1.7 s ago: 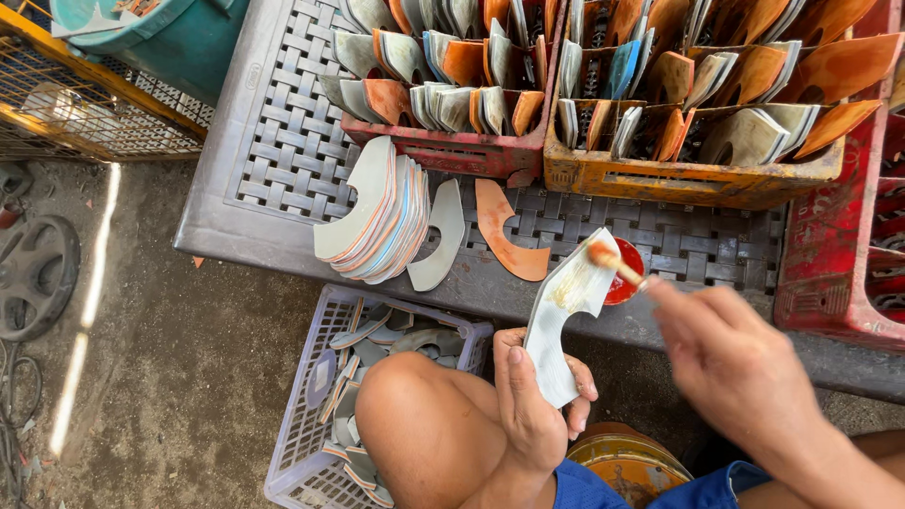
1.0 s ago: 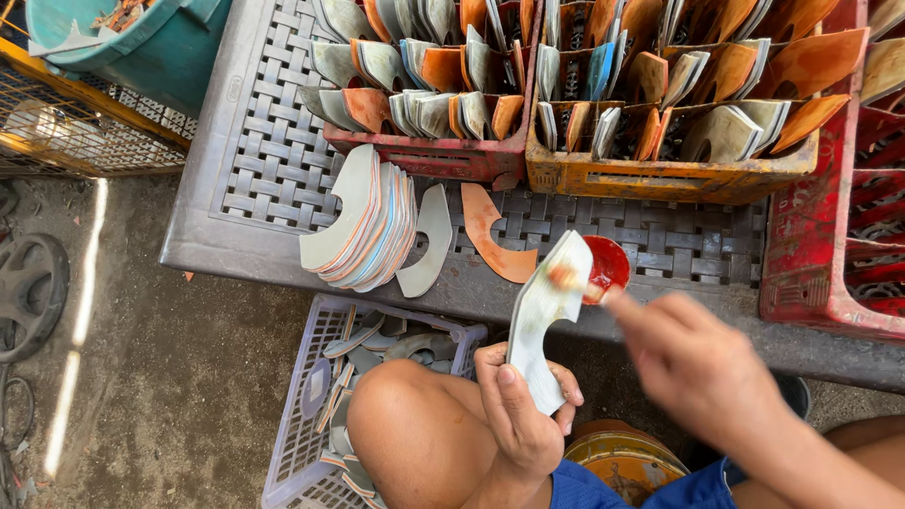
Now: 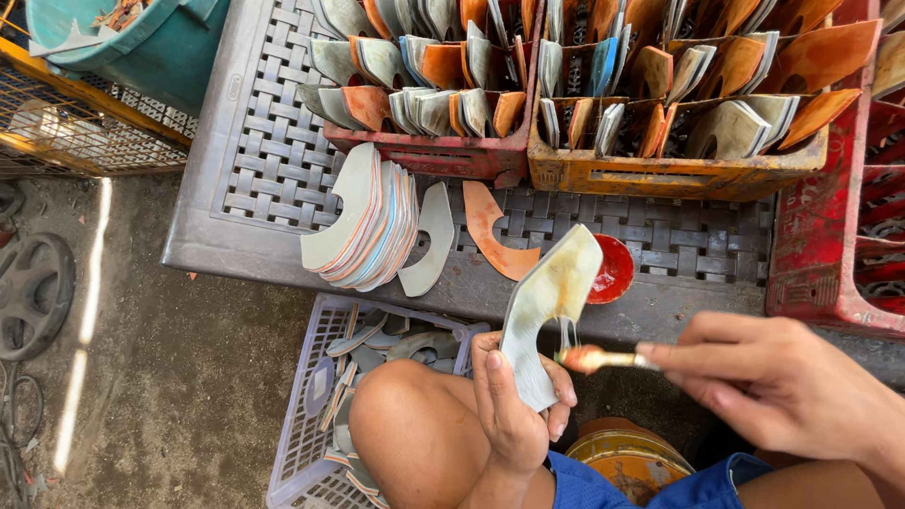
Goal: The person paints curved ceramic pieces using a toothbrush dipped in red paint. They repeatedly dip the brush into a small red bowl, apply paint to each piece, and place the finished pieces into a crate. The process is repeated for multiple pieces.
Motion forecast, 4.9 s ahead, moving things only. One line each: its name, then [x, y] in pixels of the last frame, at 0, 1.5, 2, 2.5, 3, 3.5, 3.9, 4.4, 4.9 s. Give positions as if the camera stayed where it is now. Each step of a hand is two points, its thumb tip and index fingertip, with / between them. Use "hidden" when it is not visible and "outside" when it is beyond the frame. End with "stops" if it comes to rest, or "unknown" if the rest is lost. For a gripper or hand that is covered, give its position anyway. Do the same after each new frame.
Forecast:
small stack of curved pale grey pieces: [534, 308] [550, 312] [542, 314] [537, 309] [531, 307] [542, 312] [582, 282] [597, 292] [599, 292]
paint-stained green and white toothbrush: [625, 359] [584, 361] [595, 300] [610, 278] [619, 266] [655, 227] [693, 253] [636, 323] [655, 316]
left hand: [489, 356]/[516, 333] [490, 377]/[541, 348] [485, 376]/[534, 348] [528, 380]/[499, 346] [483, 368]/[507, 350] [496, 364]/[530, 348] [564, 354]/[543, 311] [582, 349]/[557, 311] [577, 352]/[559, 317]
right hand: [693, 392]/[636, 361] [650, 393]/[601, 354] [655, 349]/[625, 305] [655, 329]/[639, 288] [658, 319]/[644, 278] [692, 281]/[680, 235] [785, 288]/[733, 239] [710, 349]/[649, 316] [729, 345]/[667, 312]

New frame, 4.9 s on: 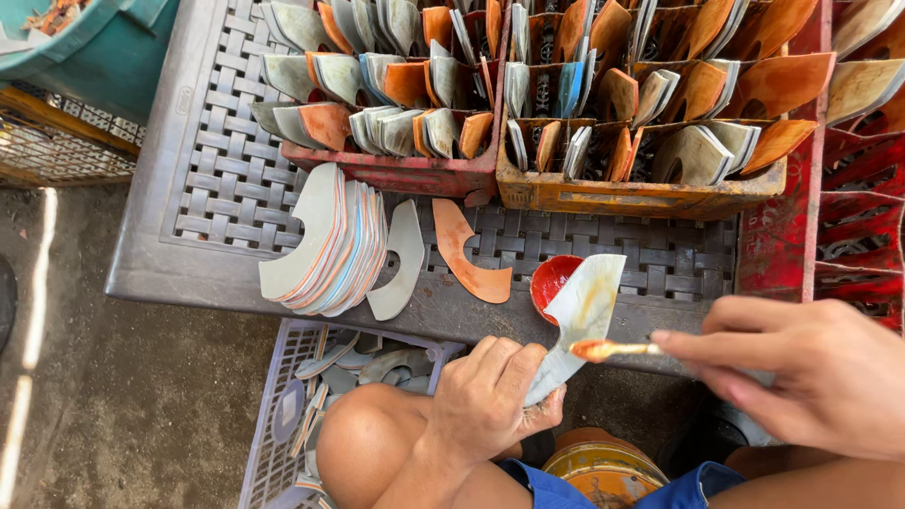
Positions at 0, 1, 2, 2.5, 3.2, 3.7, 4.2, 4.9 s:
small stack of curved pale grey pieces: [580, 325] [569, 325] [562, 325] [555, 325] [556, 325] [555, 330] [567, 336] [554, 322]
paint-stained green and white toothbrush: [636, 348] [577, 333] [623, 289] [591, 344] [600, 345] [604, 351] [628, 290] [601, 336]
left hand: [559, 388]/[539, 353] [561, 385]/[536, 346] [552, 380]/[529, 347] [573, 400]/[518, 354] [570, 387]/[487, 320] [565, 385]/[488, 319] [556, 376]/[503, 326] [563, 371]/[492, 326]
right hand: [712, 379]/[649, 345] [635, 381]/[608, 332] [677, 338]/[656, 296] [663, 385]/[618, 339] [668, 384]/[626, 335] [662, 385]/[619, 344] [681, 334]/[655, 292] [674, 380]/[631, 333]

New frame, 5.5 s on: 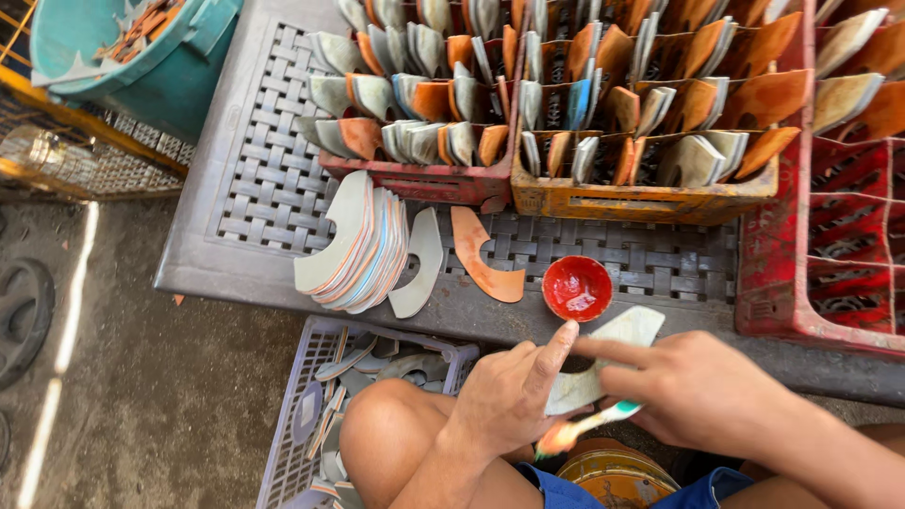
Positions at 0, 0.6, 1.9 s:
small stack of curved pale grey pieces: [605, 353] [578, 316] [551, 344]
paint-stained green and white toothbrush: [588, 421] [649, 290] [580, 303]
left hand: [590, 412]/[565, 320] [610, 408]/[583, 316] [545, 407]/[536, 371]
right hand: [653, 417]/[633, 389] [588, 367]/[612, 346] [633, 333]/[613, 312]

